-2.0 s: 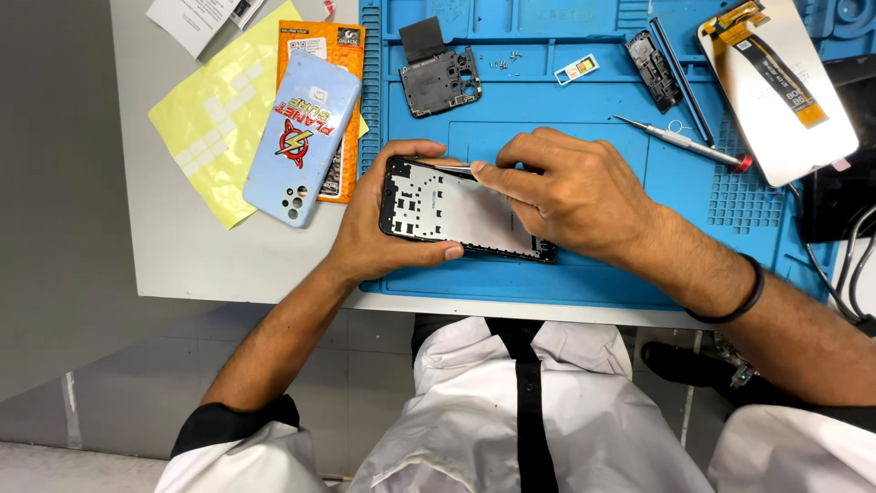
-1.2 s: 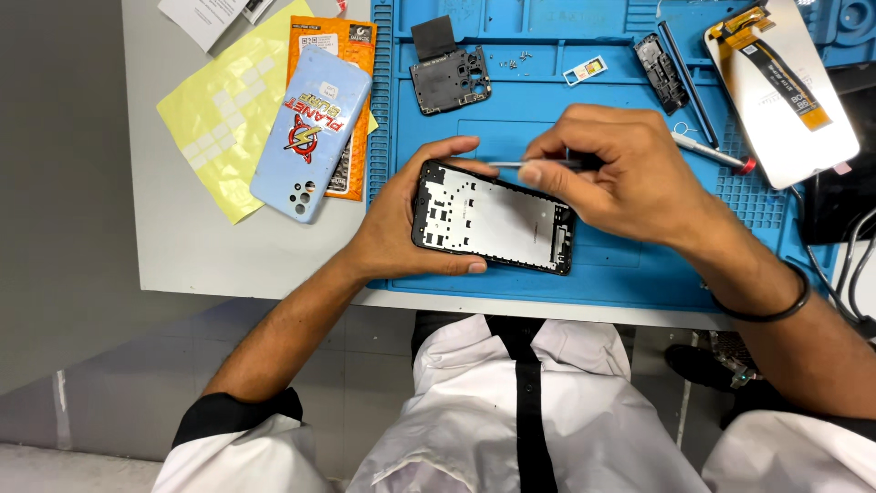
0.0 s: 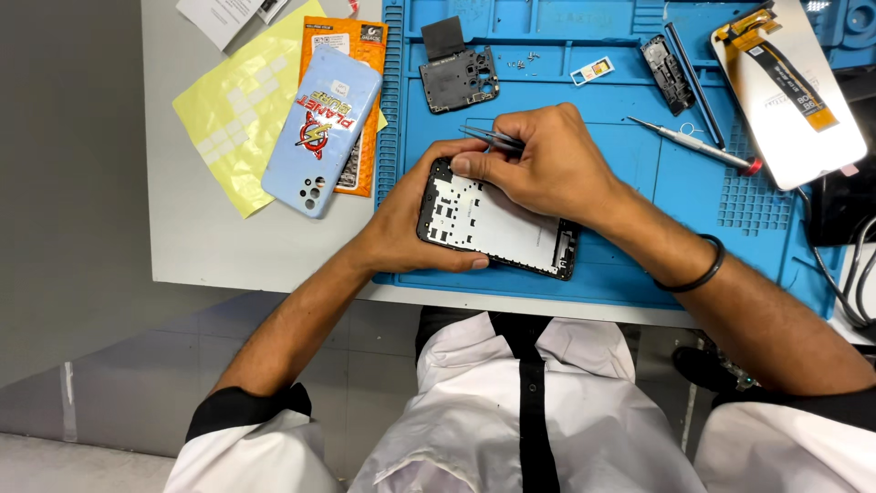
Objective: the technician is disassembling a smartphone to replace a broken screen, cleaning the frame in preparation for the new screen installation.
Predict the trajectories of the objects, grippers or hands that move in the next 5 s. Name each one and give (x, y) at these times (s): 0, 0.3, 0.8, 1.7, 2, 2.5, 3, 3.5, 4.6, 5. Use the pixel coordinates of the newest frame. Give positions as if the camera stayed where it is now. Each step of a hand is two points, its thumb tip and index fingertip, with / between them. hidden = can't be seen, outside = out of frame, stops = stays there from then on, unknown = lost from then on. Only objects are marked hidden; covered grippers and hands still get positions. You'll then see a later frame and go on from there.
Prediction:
black phone frame with silver plate: (497, 220) (528, 246) (572, 249) (570, 249) (571, 251) (574, 247) (576, 248) stops
metal tweezers: (506, 142) (543, 160) (575, 170) (556, 135) (541, 164) (552, 135) (526, 150) (702, 259) (652, 199) (595, 166)
left hand: (483, 260)/(477, 140) (498, 280)/(501, 141) (533, 266)/(536, 245) (524, 278)/(540, 259) (525, 279)/(541, 260) (533, 268)/(536, 261) (531, 277)/(539, 264) (541, 273)/(546, 261) (540, 280)/(541, 268) (544, 280)/(542, 268)
right hand: (461, 162)/(500, 172) (498, 173)/(507, 176) (544, 179)/(546, 176) (540, 141)/(533, 145) (519, 175)/(521, 170) (546, 142)/(538, 142) (532, 147)/(534, 140) (652, 268)/(650, 249) (603, 221)/(608, 213) (555, 177)/(577, 184)

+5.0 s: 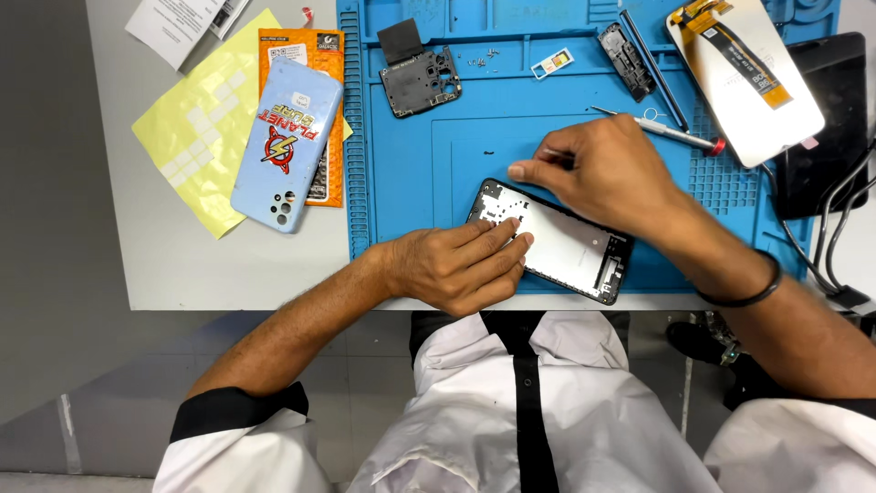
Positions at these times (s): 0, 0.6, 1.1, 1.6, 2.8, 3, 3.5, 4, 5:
black phone frame with silver plate: (550, 241) (551, 238) (550, 241) (553, 246) (539, 285) (540, 271) (516, 224) (524, 249) (517, 247)
metal tweezers: (558, 159) (554, 150) (527, 156) (543, 159) (678, 266) (705, 201) (649, 233) (647, 253) (641, 243)
left hand: (515, 278)/(514, 266) (518, 274)/(515, 265) (520, 276)/(518, 264) (517, 278)/(518, 265) (516, 297)/(530, 280) (532, 286)/(534, 277) (546, 263)/(560, 234) (558, 289)/(598, 249) (554, 284)/(595, 254)
right hand: (520, 173)/(543, 178) (516, 164)/(529, 169) (497, 165)/(505, 166) (490, 187)/(495, 175) (603, 285)/(609, 255) (652, 205)/(648, 170) (663, 244)/(616, 219) (659, 258)/(628, 230) (618, 243)/(618, 223)

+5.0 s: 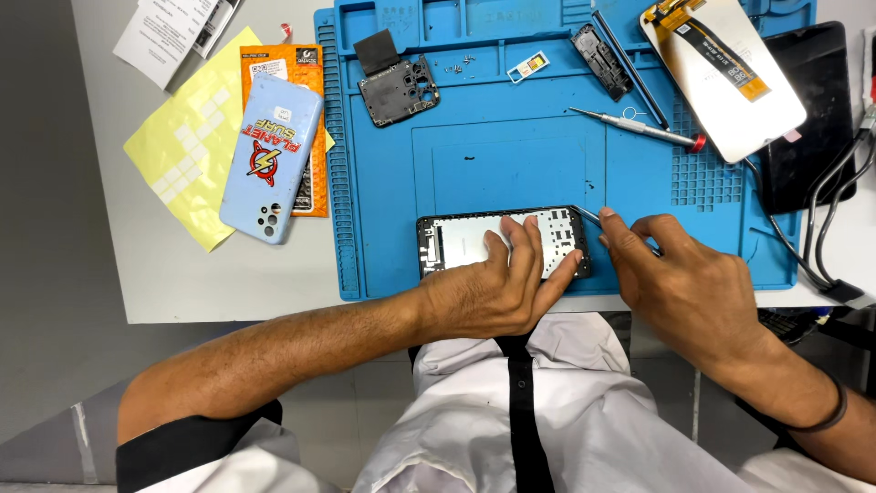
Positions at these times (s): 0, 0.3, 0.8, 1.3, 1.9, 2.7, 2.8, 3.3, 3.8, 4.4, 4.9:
metal tweezers: (627, 238) (623, 238) (623, 203) (634, 179) (634, 179) (632, 162) (624, 191) (638, 218) (641, 232) (639, 229) (565, 212)
left hand: (541, 282)/(580, 251) (539, 283)/(578, 253) (543, 288)/(584, 260) (537, 289)/(574, 263) (540, 287)/(572, 263) (541, 280)/(574, 258) (542, 277)/(575, 257) (551, 284)/(590, 260) (552, 279)/(607, 261) (547, 277)/(598, 257) (546, 282)/(571, 247)
right hand: (606, 239)/(604, 219) (616, 236)/(602, 221) (614, 209)/(605, 192) (623, 215)/(554, 209) (630, 211)/(566, 206) (630, 172)/(634, 149) (625, 178)/(639, 176) (641, 223)/(628, 211) (650, 233)/(612, 221) (645, 232)/(609, 219) (576, 223)/(540, 206)

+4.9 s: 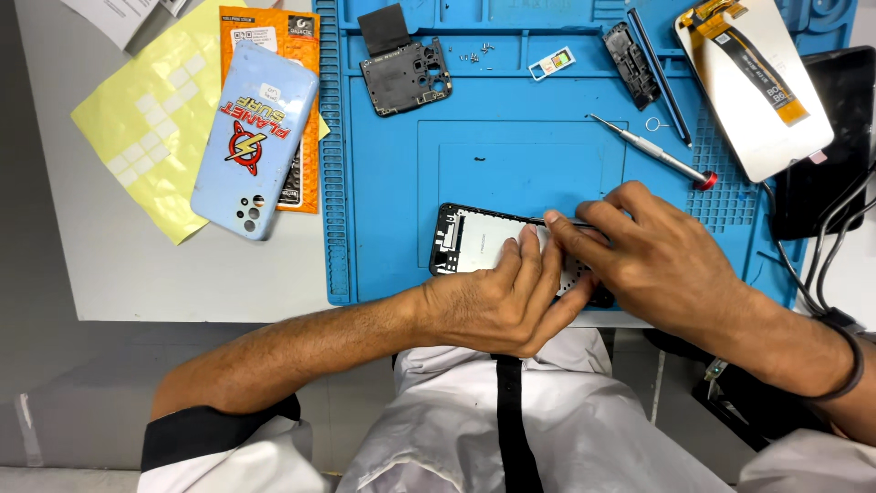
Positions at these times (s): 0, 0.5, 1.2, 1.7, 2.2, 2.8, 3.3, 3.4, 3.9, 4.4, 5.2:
black phone frame with silver plate: (517, 255) (515, 254) (514, 257) (513, 257) (523, 265) (528, 264) (529, 266) (529, 266) (528, 265) (521, 266) (511, 275)
metal tweezers: (582, 227) (568, 220) (630, 177) (630, 177) (607, 203) (634, 252) (635, 257) (635, 258) (633, 261) (582, 246) (515, 202)
left hand: (563, 305)/(591, 268) (554, 299)/(564, 274) (545, 307)/(559, 281) (541, 306)/(559, 280) (558, 306)/(574, 286) (561, 305)/(581, 287) (562, 311)/(581, 288) (562, 313)/(583, 288) (563, 310)/(582, 286) (559, 309)/(568, 283) (539, 319)/(551, 303)
right hand: (590, 239)/(555, 218) (586, 233)/(547, 209) (538, 221)/(489, 207) (550, 223)/(488, 205) (610, 211)/(627, 198) (655, 252)/(620, 246) (638, 256)/(626, 250) (642, 256)/(625, 251) (667, 262)/(623, 257) (593, 253)/(566, 240) (525, 205)/(500, 202)

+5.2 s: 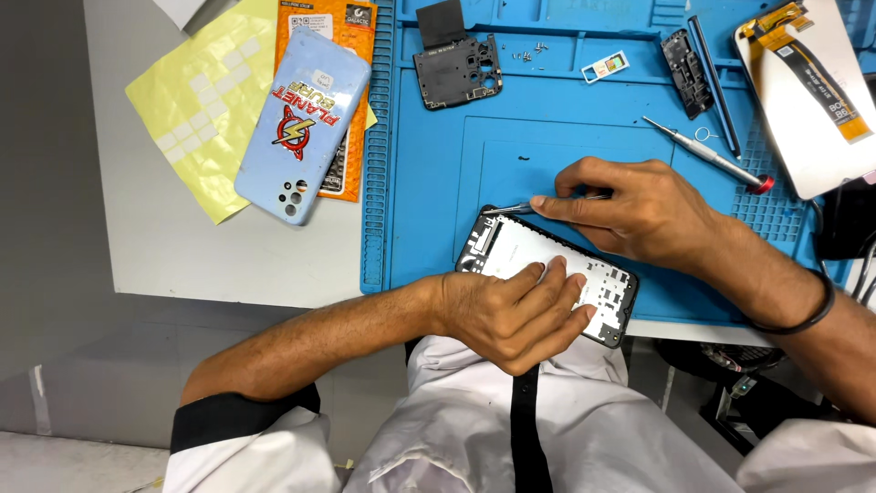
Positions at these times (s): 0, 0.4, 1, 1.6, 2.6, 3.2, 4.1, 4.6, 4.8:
black phone frame with silver plate: (547, 275) (548, 275) (543, 277) (548, 277) (550, 280) (551, 291) (562, 287) stops
metal tweezers: (550, 204) (593, 184) (593, 184) (593, 184) (593, 184) (593, 184) (598, 198) (672, 318) (685, 326)
left hand: (574, 321)/(587, 306) (571, 326)/(585, 308) (569, 328)/(581, 309) (572, 326)/(583, 310) (564, 333)/(585, 317) (572, 340)/(584, 329) (594, 329)/(606, 323) (591, 325)/(606, 317) (590, 322)/(604, 315)
right hand: (563, 207)/(540, 203) (580, 210)/(554, 200) (627, 256)/(562, 242) (539, 163)/(555, 158) (515, 150)/(530, 147) (634, 246)/(649, 250) (606, 205)/(615, 197) (673, 340)/(669, 315) (685, 350)/(680, 324)

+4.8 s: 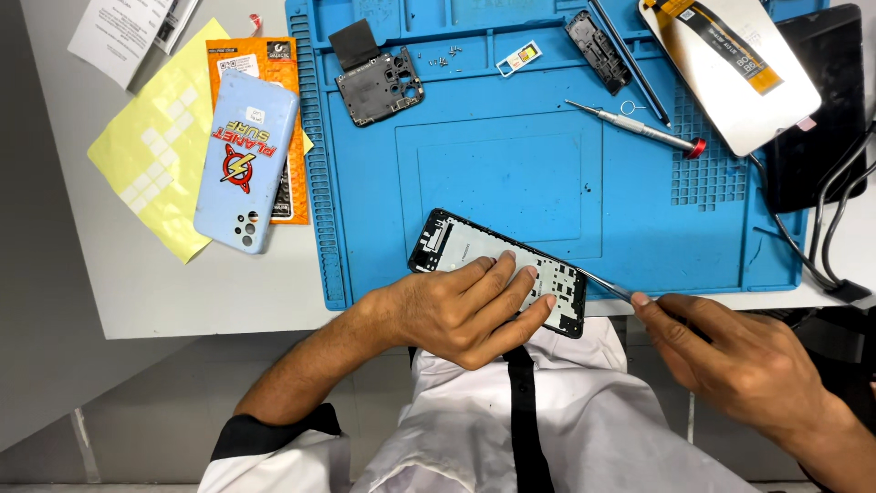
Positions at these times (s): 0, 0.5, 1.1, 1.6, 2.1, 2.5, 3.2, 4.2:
black phone frame with silver plate: (498, 273) (490, 274) (493, 273) (497, 278) (494, 276) (493, 283) (491, 296) (416, 232)
metal tweezers: (638, 299) (545, 248) (569, 191) stops
left hand: (534, 307)/(545, 299) (529, 311)/(532, 298) (527, 320)/(533, 302) (525, 320)/(534, 308) (525, 318)/(532, 307) (524, 318)/(532, 308) (486, 327)/(501, 315) (348, 256)/(444, 145)
right hand: (651, 322)/(637, 298) (558, 271)/(534, 245) (629, 265)/(557, 267) (623, 239)/(535, 243) (592, 221)/(506, 217) (506, 230)/(451, 206) (536, 259)/(496, 248) (430, 355)/(424, 245)

